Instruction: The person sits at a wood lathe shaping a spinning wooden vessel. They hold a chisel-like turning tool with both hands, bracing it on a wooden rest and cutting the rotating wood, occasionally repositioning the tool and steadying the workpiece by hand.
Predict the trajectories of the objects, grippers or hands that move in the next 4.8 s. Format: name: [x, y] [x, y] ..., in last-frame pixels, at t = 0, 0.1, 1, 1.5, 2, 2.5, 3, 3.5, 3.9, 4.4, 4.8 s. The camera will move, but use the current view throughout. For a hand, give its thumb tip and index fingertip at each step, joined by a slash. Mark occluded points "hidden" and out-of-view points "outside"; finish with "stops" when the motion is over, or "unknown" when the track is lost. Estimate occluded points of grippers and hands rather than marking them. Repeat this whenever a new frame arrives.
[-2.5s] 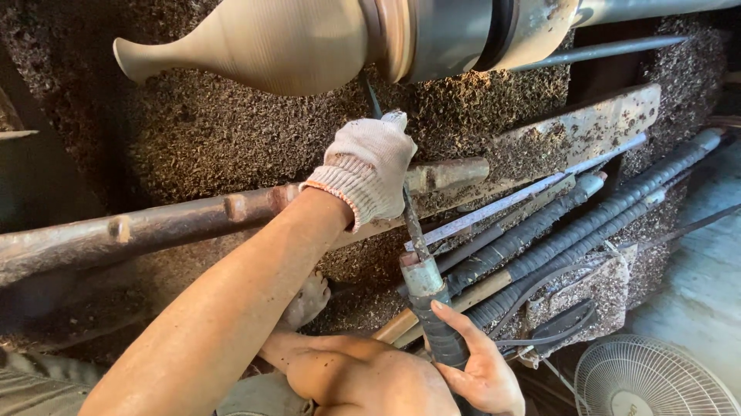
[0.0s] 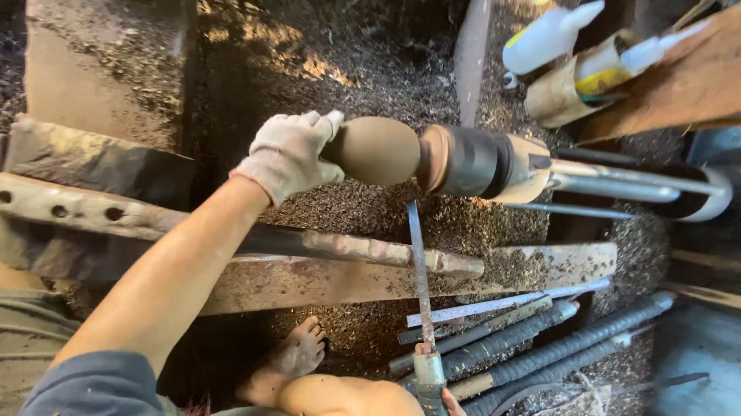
turning chisel with ribbed black grip and flat blade: hidden [431, 369] [368, 359] [402, 337] [383, 363] [366, 350] [374, 345] [368, 344] [358, 342] stops
long notched wooden tool rest bar with holes: [249, 237] [249, 237] [234, 256] [269, 247] [211, 271] stops
left hand: [343, 184]/[335, 115] [336, 202]/[326, 143] [245, 296]/[235, 254] [267, 287]/[261, 247] [353, 275]/[386, 266] [341, 274]/[362, 256] [352, 273]/[350, 244] [349, 273]/[348, 252] [349, 274]/[351, 255] stops

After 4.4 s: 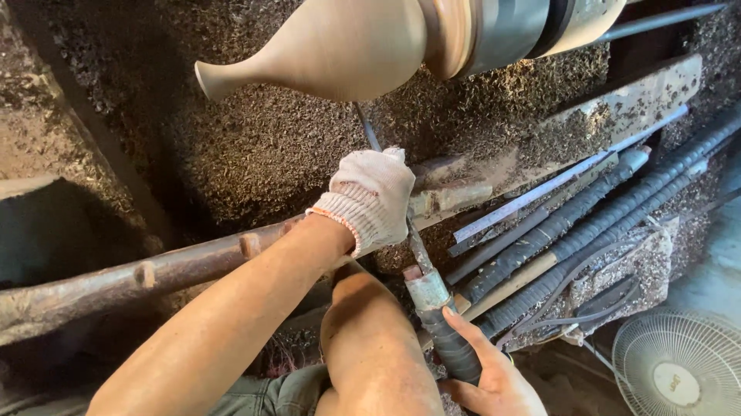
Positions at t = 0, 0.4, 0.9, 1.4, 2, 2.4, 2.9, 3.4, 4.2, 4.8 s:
turning chisel with ribbed black grip and flat blade: [428, 291] [424, 291] [421, 300] [459, 283] [458, 290] [450, 292] [450, 291] [469, 277] [447, 287] [463, 282]
left hand: [391, 216]/[384, 192] [390, 221]/[385, 196] [385, 200]/[411, 164] [401, 212]/[397, 196] [411, 216]/[399, 192] [407, 213]/[402, 194] [408, 215]/[405, 192] [416, 213]/[398, 188] [408, 218]/[404, 195] [413, 211]/[401, 186]
right hand: [444, 389]/[443, 311] [433, 386]/[436, 310] [439, 409]/[438, 332] [499, 388]/[478, 306] [484, 379]/[474, 314] [473, 382]/[467, 322] [468, 379]/[465, 316] [504, 363]/[487, 298] [463, 375]/[461, 315] [493, 369]/[480, 309]

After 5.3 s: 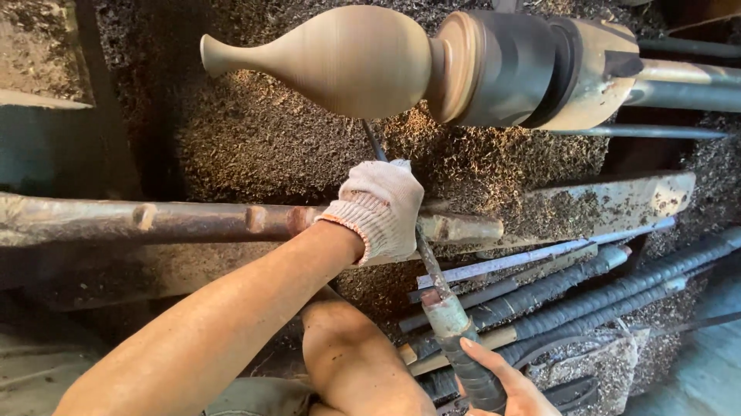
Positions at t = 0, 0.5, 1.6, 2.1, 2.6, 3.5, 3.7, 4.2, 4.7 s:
turning chisel with ribbed black grip and flat blade: [447, 315] [428, 318] [470, 321] [463, 324] [453, 330] [461, 326] [474, 321] [464, 323] [449, 328]
left hand: [401, 233]/[388, 207] [399, 232]/[398, 212] [410, 224]/[410, 208] [405, 233]/[406, 214] [412, 230]/[414, 204] [414, 225]/[410, 207] [410, 228]/[405, 219] [416, 228]/[414, 215] [417, 231]/[414, 212]
right hand: outside/[464, 348] outside/[440, 358] outside/[487, 345] outside/[481, 360] outside/[469, 374] outside/[477, 364] [514, 405]/[494, 362] outside/[483, 362] outside/[463, 368]

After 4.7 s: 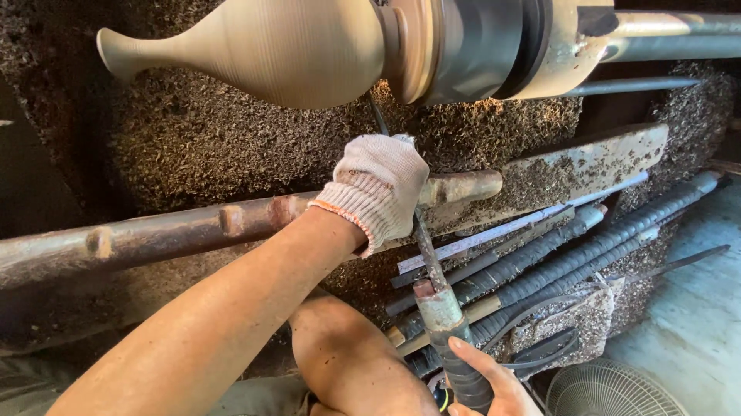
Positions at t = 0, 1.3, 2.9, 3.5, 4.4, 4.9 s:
turning chisel with ribbed black grip and flat blade: [439, 310] [434, 312] [429, 313] [426, 355] outside [544, 340]
long notched wooden tool rest bar with holes: [208, 224] [208, 224] [208, 224] [208, 224] [96, 281] [68, 280]
left hand: [398, 213]/[392, 192] [396, 217]/[393, 197] [400, 214]/[413, 184] [391, 109]/outside [10, 292]/outside [62, 277]/outside
right hand: [452, 409]/[455, 347] [445, 409]/[450, 348] outside/[448, 351] [382, 383]/[373, 354] [267, 43]/[213, 50] [474, 354]/[505, 349]

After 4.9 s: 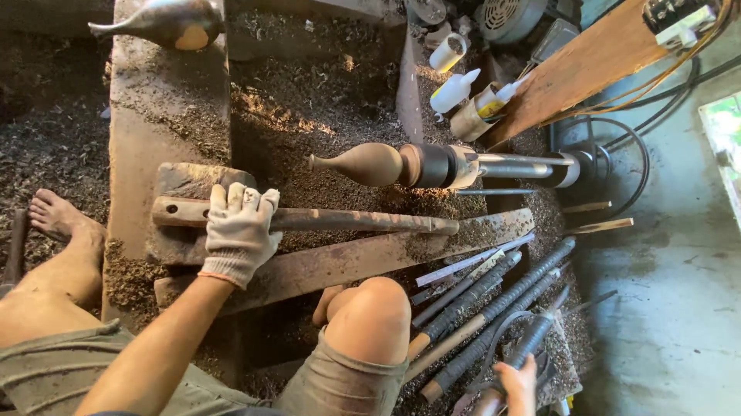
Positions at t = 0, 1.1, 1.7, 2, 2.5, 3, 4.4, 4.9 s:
turning tool with dark taped handle and narrow hooked tip: [472, 295] [478, 304] [569, 397] [662, 406] [424, 412] [450, 299] [445, 313] [445, 304]
long notched wooden tool rest bar with holes: [303, 220] [419, 229] [419, 229] [359, 215] [359, 211] [340, 227] stops
left hand: [282, 236]/[273, 195] [390, 193]/[374, 158] [373, 197]/[360, 140] [401, 239]/[391, 193] [393, 234]/[396, 197] [406, 226]/[405, 225] [407, 242]/[402, 223] [406, 243]/[400, 227]
right hand: [493, 364]/[515, 358] [433, 349]/[471, 342] outside/[551, 402] outside outside [476, 365]/[469, 352] [475, 388]/[461, 406] [474, 370]/[465, 391]

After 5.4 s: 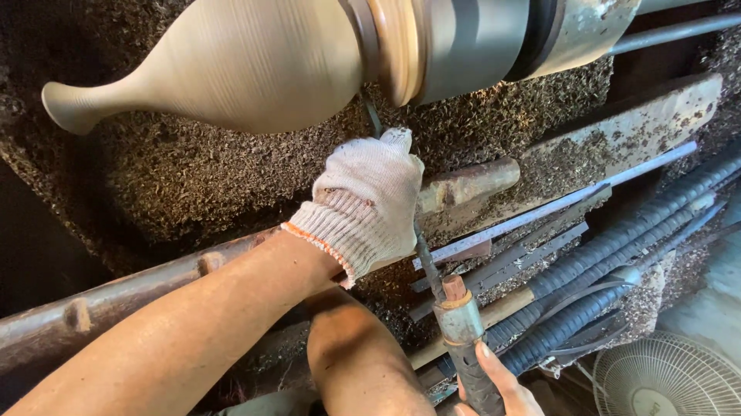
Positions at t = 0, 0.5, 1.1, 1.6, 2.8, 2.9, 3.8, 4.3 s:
turning tool with dark taped handle and narrow hooked tip: [459, 318] [455, 318] [469, 315] [453, 317] [483, 304] [485, 301] [466, 323] [466, 321]
left hand: [393, 225]/[391, 194] [392, 222]/[392, 190] [391, 218]/[384, 185] [391, 218]/[387, 178] [395, 220]/[382, 188] [393, 219]/[381, 190] [400, 220]/[396, 191] [405, 213]/[401, 181]
right hand: [463, 402]/[479, 349] [478, 371]/[466, 366] [496, 339]/[484, 379] [482, 343]/[464, 357] [530, 350]/[504, 345] [526, 362]/[515, 329] [495, 370]/[488, 352] [499, 339]/[470, 361]

